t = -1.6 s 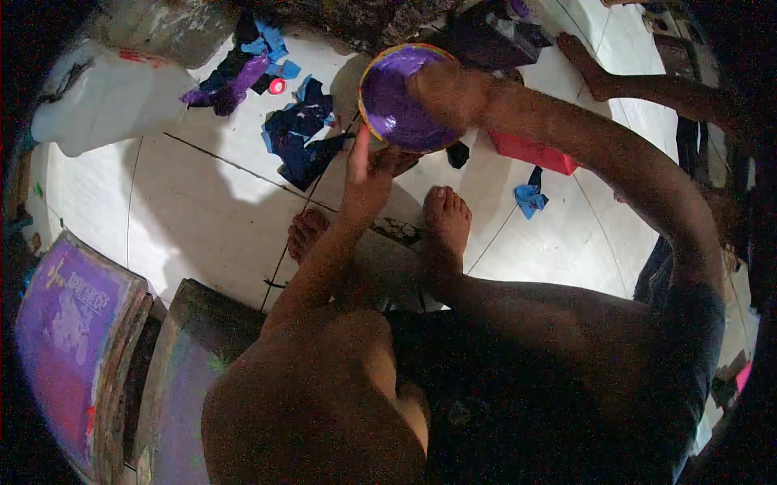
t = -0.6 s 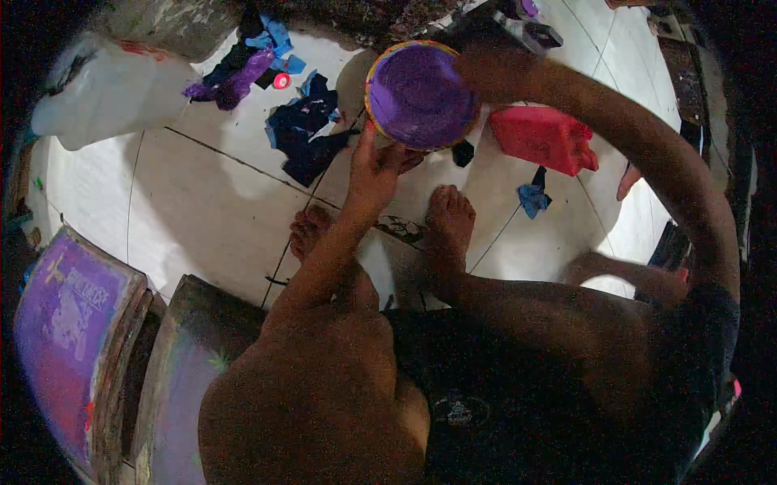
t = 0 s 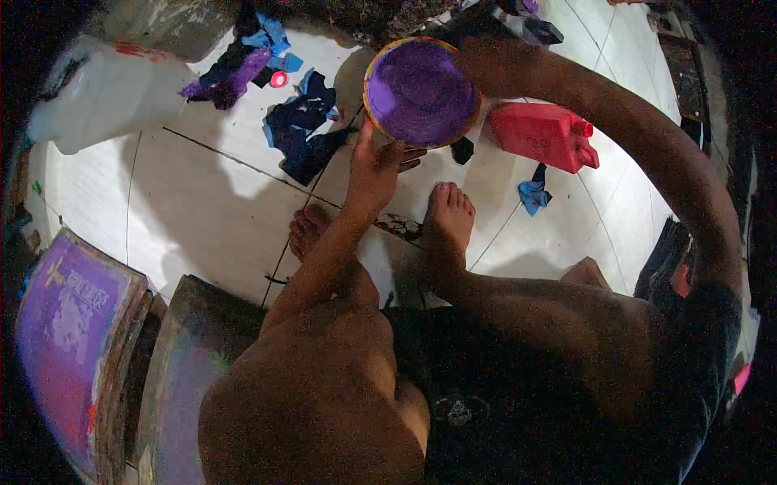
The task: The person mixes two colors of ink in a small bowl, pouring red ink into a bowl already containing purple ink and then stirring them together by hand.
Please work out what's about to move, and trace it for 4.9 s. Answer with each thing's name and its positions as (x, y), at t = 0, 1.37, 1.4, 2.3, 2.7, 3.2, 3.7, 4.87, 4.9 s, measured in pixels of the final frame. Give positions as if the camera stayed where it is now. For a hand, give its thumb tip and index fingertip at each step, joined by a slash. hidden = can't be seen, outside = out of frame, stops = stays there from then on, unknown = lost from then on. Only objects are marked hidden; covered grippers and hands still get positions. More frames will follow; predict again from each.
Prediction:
red plastic ink jug: (541, 136) (541, 136) (541, 136) (541, 136) (541, 136) (541, 136) (550, 137) (502, 135) (501, 135)
left hand: (402, 141)/(375, 108) (400, 141)/(375, 110) (399, 142)/(376, 111) (411, 141)/(396, 114) (407, 136)/(394, 114) (402, 142)/(385, 116) (380, 164)/(360, 143) (373, 176)/(374, 173) (373, 177)/(374, 172)
right hand: (438, 108)/(424, 89) (446, 101)/(432, 88) (450, 93)/(435, 80) (465, 131)/(458, 120) (454, 98)/(453, 90) (462, 104)/(462, 89) (523, 149)/(543, 141) (489, 164)/(522, 92) (489, 163)/(521, 91)

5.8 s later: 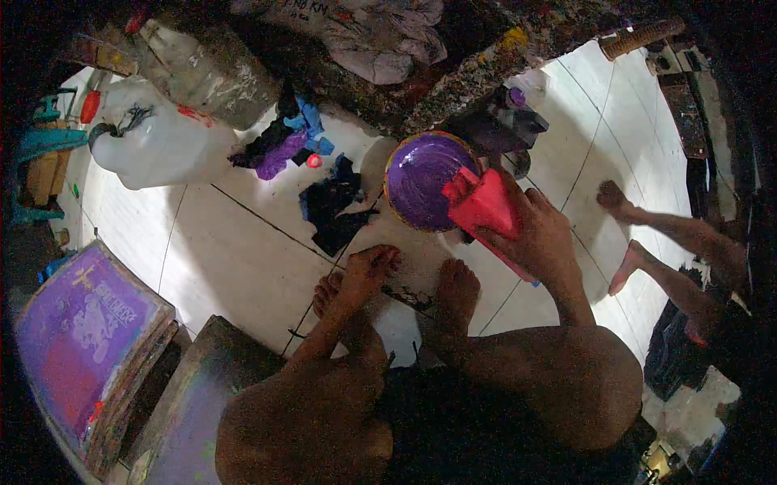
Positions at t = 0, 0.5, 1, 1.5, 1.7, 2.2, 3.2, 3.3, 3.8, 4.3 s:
red plastic ink jug: (486, 211) (484, 207) (485, 203) (495, 206) (505, 221) (549, 221) (535, 231) stops
thin ink-coated stirring stick: (456, 189) (456, 189) (456, 189) (456, 189) (456, 189) (456, 189) (456, 190) (461, 180) (443, 168) (453, 184)
left hand: (398, 255)/(399, 250) (400, 259)/(397, 257) (401, 257)/(399, 254) (398, 252)/(401, 251) (396, 256)/(395, 256) (393, 241)/(399, 235) (433, 224)/(417, 195) stops
right hand: (483, 235)/(508, 168) (482, 231)/(503, 161) (483, 225)/(505, 156) (495, 232)/(525, 178) (502, 245)/(531, 203) (546, 241)/(575, 221) (487, 184)/(485, 179) (487, 194)/(485, 190) (468, 186)/(467, 178) (470, 194)/(468, 187)

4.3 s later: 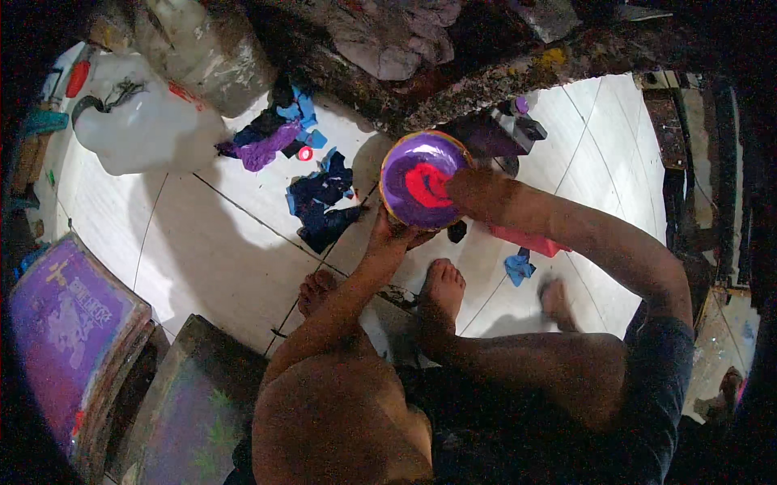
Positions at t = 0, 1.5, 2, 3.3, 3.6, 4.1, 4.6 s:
right hand: (455, 194)/(453, 187) (433, 179)/(425, 162) (441, 182)/(441, 175) (442, 195)/(436, 185) (444, 195)/(441, 182) (442, 204)/(447, 200) (447, 202)/(449, 199)

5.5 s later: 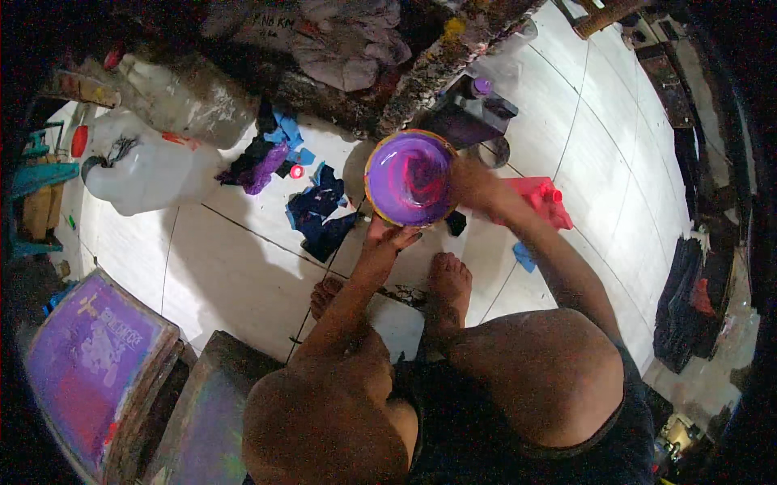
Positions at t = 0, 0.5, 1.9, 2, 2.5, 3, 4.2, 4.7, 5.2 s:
left hand: (412, 227)/(394, 195) (409, 228)/(390, 196) (408, 230)/(388, 199) (408, 233)/(389, 203) (410, 229)/(392, 199) (411, 239)/(384, 201) (409, 233)/(393, 202) (412, 234)/(386, 197) (414, 243)/(390, 204)

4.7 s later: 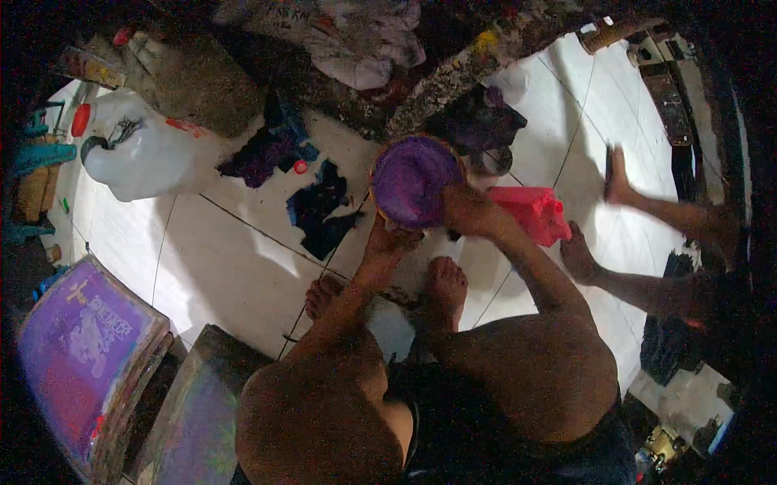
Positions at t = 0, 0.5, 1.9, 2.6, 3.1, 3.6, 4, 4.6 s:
yellow-rimmed bowl of purple ink: (418, 182) (419, 178) (405, 180) (411, 179) (406, 180) (420, 180) (400, 180) (407, 180)
thin ink-coated stirring stick: (437, 190) (435, 192) (426, 171) (449, 166) (439, 195) (447, 192) (434, 176) (416, 196)
left hand: (411, 234)/(386, 196) (413, 243)/(390, 202) (410, 232)/(398, 199) (412, 243)/(421, 221) stops
right hand: (440, 198)/(436, 188) (443, 198)/(442, 192) (437, 185)/(442, 183) (466, 189)/(468, 184) (447, 213)/(449, 210) (440, 209)/(442, 203) (446, 206)/(450, 202) (435, 215)/(441, 211)

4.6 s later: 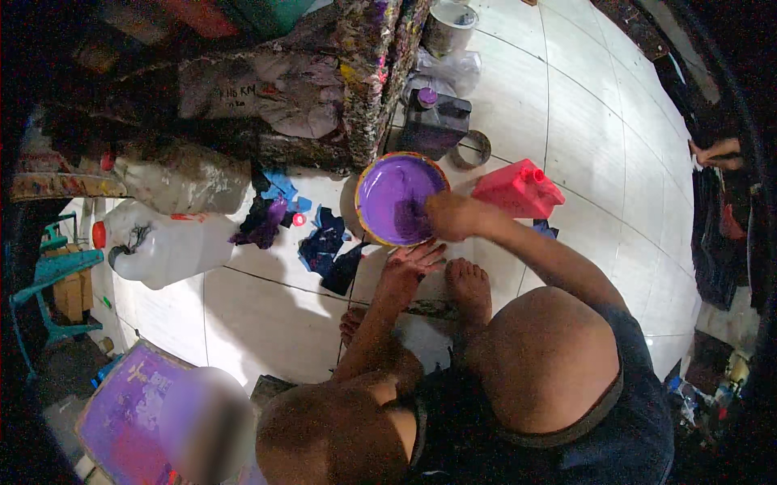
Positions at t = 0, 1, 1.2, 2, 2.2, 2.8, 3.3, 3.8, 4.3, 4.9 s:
thin ink-coated stirring stick: (419, 210) (417, 183) (420, 196) (422, 189) (438, 181) (421, 203) (422, 193) hidden hidden hidden
left hand: (420, 260)/(426, 233) (420, 257)/(428, 236) (415, 258)/(423, 238) (417, 257)/(428, 243) (423, 255)/(434, 243) (413, 257)/(424, 248) (416, 255)/(428, 249) (414, 252)/(428, 248) (424, 251)/(439, 250) (428, 248)/(437, 234)
right hand: (442, 222)/(448, 216) (439, 209)/(443, 204) (424, 210)/(426, 206) (433, 195)/(433, 191) (442, 202)/(445, 198) (424, 204)/(427, 202) (445, 210)/(447, 202) (437, 203)/(438, 200) (464, 212)/(463, 201) (452, 195)/(451, 190)

